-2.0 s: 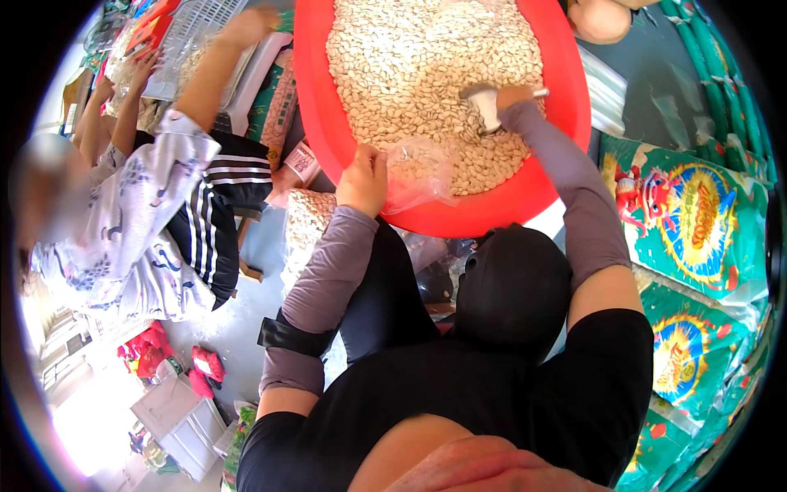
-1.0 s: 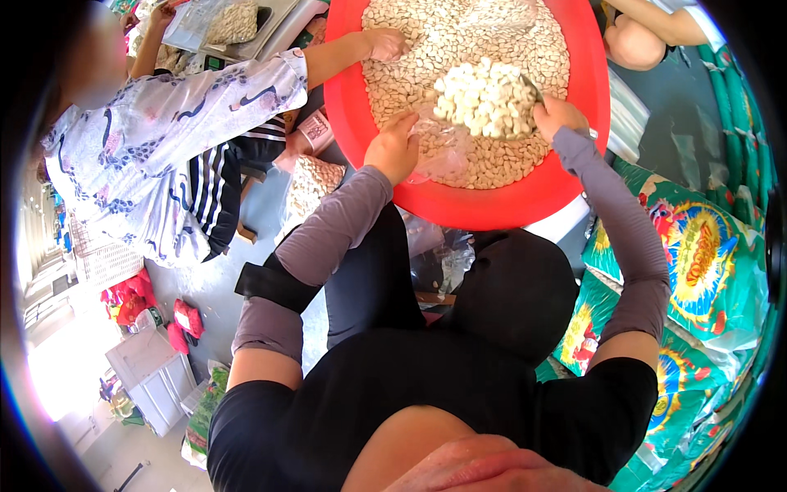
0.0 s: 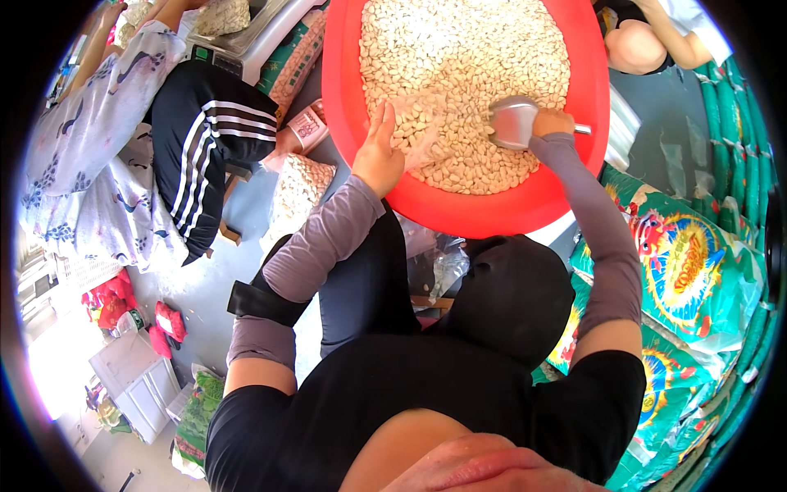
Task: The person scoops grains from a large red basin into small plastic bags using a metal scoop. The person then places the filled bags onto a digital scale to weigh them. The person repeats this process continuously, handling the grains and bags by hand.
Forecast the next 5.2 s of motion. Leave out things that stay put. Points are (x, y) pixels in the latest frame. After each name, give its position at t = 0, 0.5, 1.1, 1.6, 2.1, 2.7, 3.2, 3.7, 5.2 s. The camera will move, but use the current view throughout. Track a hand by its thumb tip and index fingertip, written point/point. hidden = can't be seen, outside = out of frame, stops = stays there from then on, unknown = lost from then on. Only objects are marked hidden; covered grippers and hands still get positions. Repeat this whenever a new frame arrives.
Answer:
metal scoop: (514, 123) (461, 106) (469, 107) (492, 86) (506, 112) stops
small clear plastic bag: (418, 129) (418, 128) (413, 128) (418, 128) (309, 161) (236, 259) (267, 235) (252, 274) (326, 418)
left hand: (391, 150)/(389, 105) (391, 150)/(391, 107) (404, 149)/(391, 103) (396, 146)/(383, 106) (261, 188)/(242, 118) (205, 260)/(187, 244) (266, 258)/(255, 244) (222, 286)/(224, 283) (462, 283)/(475, 239)
right hand: (541, 119)/(543, 117) (490, 115)/(495, 121) (511, 101)/(517, 104) (524, 87)/(525, 66) (557, 156)/(567, 136) (565, 236)/(571, 227) (528, 265)/(535, 256) (514, 261)/(522, 262) (611, 248)/(609, 229)

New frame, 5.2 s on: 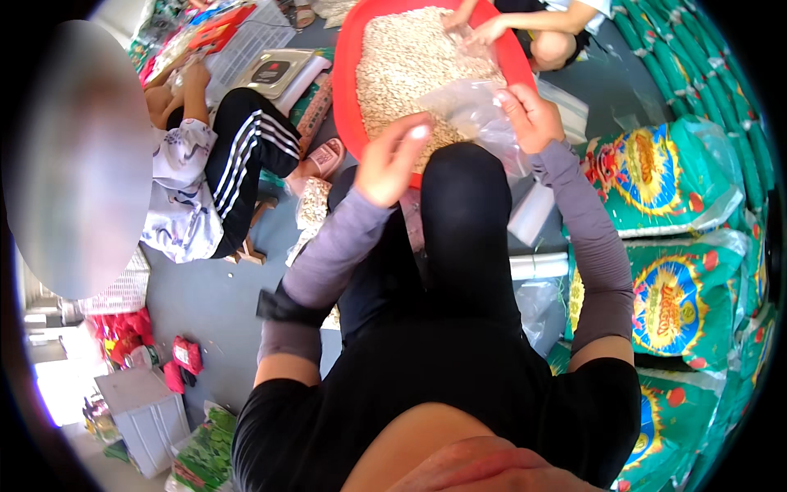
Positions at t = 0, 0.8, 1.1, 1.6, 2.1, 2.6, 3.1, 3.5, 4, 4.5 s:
metal scoop: (465, 120) (465, 120) (470, 126) (451, 132) (434, 112) (456, 113) (441, 149) (437, 137) (433, 133) (413, 131)
small clear plastic bag: (473, 117) (416, 122) (423, 139) (418, 145) (424, 151) (420, 147) (400, 138) (398, 141) (409, 139) (407, 154)
left hand: (416, 134)/(420, 119) (369, 113)/(376, 126) (387, 132)/(392, 144) (390, 144)/(386, 133) (399, 138)/(389, 138) (394, 130)/(389, 133) (432, 136)/(428, 128) (422, 126)/(418, 125) (419, 115)/(424, 114) (386, 145)/(379, 145)
right hand: (502, 99)/(503, 99) (458, 85)/(456, 96) (481, 116)/(492, 114) (471, 128)/(476, 132) (457, 122)/(466, 133) (487, 114)/(494, 123) (459, 139)/(468, 147) (456, 131)/(468, 137) (441, 132)/(452, 135) (440, 122)/(438, 115)

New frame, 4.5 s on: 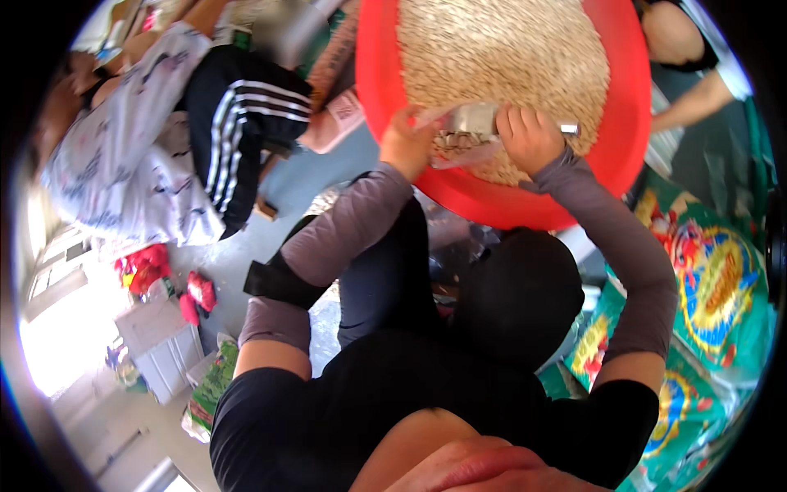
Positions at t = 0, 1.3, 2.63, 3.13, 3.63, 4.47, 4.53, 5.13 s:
metal scoop: (473, 121) (525, 83) (548, 103) (551, 114) stops
small clear plastic bag: (457, 141) (465, 142) (459, 125) (456, 125) (480, 140) (334, 146) (337, 145) (300, 76)
left hand: (431, 125)/(422, 117) (436, 108)/(450, 116) (412, 97)/(434, 99) (411, 97)/(432, 101) (469, 127)/(477, 98) (329, 157)/(319, 150) (333, 164)/(327, 156) (429, 131)/(431, 109)
right hand: (516, 122)/(516, 112) (558, 103)/(563, 115) (580, 117)/(590, 128) (504, 111)/(508, 112) (478, 122)/(476, 117) (563, 235)/(568, 239) (560, 234)/(565, 238) (628, 189)/(620, 183)

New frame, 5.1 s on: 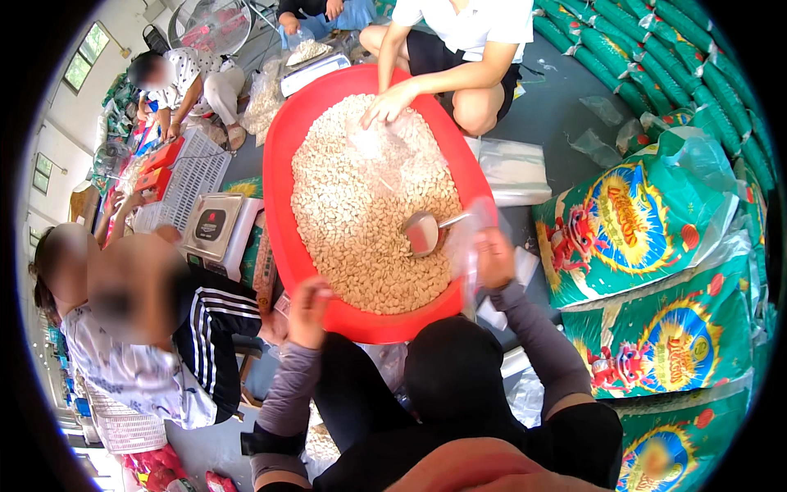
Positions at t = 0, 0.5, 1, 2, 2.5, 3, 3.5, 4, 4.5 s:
metal scoop: (421, 234) (421, 234) (421, 234) (431, 221) (422, 213) (402, 212) (382, 212) (385, 238) (382, 273)
small clear plastic bag: (247, 288) (197, 228) stops
small clear plastic bag: (473, 252) (401, 258) (368, 283) (387, 304) (376, 287) (374, 271) (375, 276) (371, 287) (362, 285)
left hand: (328, 297)/(324, 282) (376, 265)/(374, 264) (332, 263)/(339, 262) (351, 296)/(349, 297) (357, 300)/(356, 292) (364, 302)/(362, 278) (359, 303)/(359, 281) (353, 298)/(343, 273) (382, 299)/(367, 267)
right hand: (479, 241)/(474, 242) (406, 251)/(412, 254) (399, 292)/(405, 284) (441, 200)/(446, 198) (429, 190)/(441, 184) (412, 225)/(417, 217) (406, 217)/(409, 207) (418, 223)/(412, 216) (396, 260)/(395, 250)

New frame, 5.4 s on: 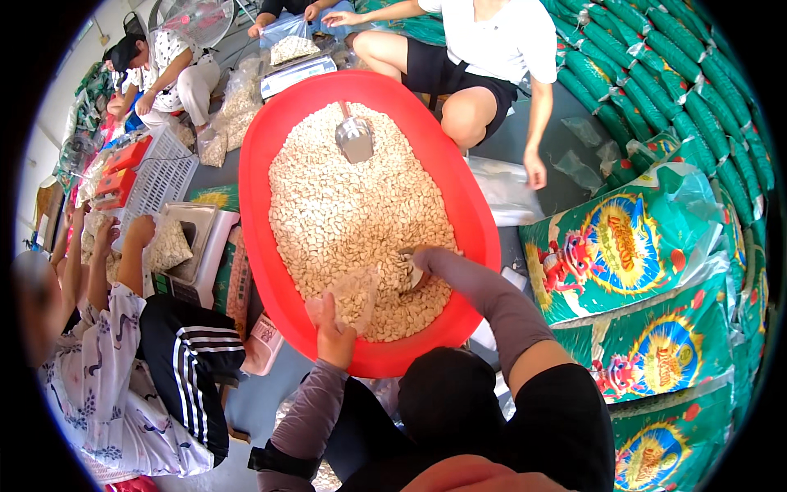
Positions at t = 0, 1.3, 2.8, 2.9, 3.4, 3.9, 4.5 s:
metal scoop: (401, 271) (392, 282) (427, 249) stops
small clear plastic bag: (350, 300) (345, 302) (351, 288) (331, 290) (276, 368) (271, 377) (133, 291)
left hand: (342, 327)/(324, 293) (363, 324)/(340, 292) (364, 310)/(336, 284) (355, 308)/(338, 289) (256, 356)/(252, 352) (275, 373)/(273, 374) (296, 410)/(291, 406)
right hand: (412, 259)/(420, 249) (417, 263)/(413, 260) (360, 275)/(358, 285) (342, 298)/(343, 301) (392, 301)/(383, 287) (507, 302)/(509, 292) (519, 331)/(521, 327)

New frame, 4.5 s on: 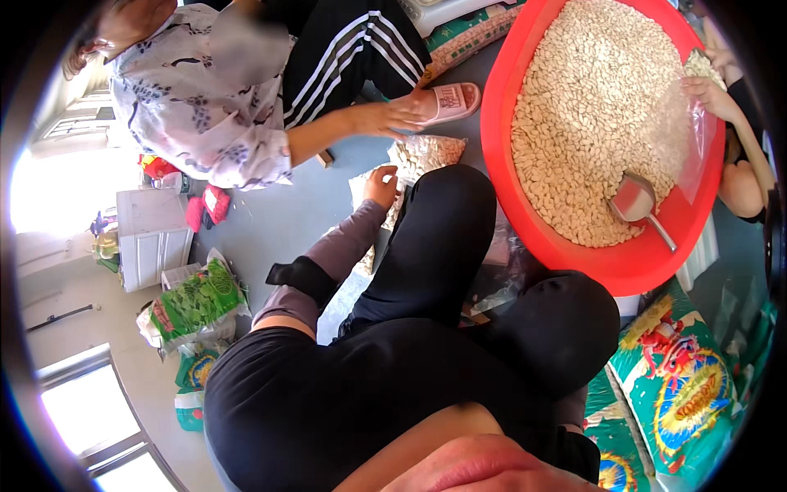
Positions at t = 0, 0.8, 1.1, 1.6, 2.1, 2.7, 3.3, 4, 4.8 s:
metal scoop: (632, 198) (632, 198) (632, 198) (632, 198) hidden hidden (645, 188) (609, 124) (598, 195)
small clear plastic bag: hidden (622, 301) (649, 287) (600, 201) (617, 188) (578, 178) (573, 202) (584, 181) (566, 190)
left hand: (397, 178)/(397, 171) (419, 143)/(420, 130) (603, 247)/(613, 230) (598, 152)/(595, 158) (586, 141)/(581, 127) (563, 126)/(559, 134) (550, 163)/(549, 148) (546, 169)/(564, 138) (546, 179)/(568, 137)
right hand: (583, 328)/(586, 328) (636, 313)/(633, 309) (678, 275)/(673, 276) (626, 225)/(631, 218) (654, 174)/(651, 175) (622, 193)/(637, 190) (654, 197)/(660, 193) (622, 152)/(621, 160) (630, 212)/(628, 218)

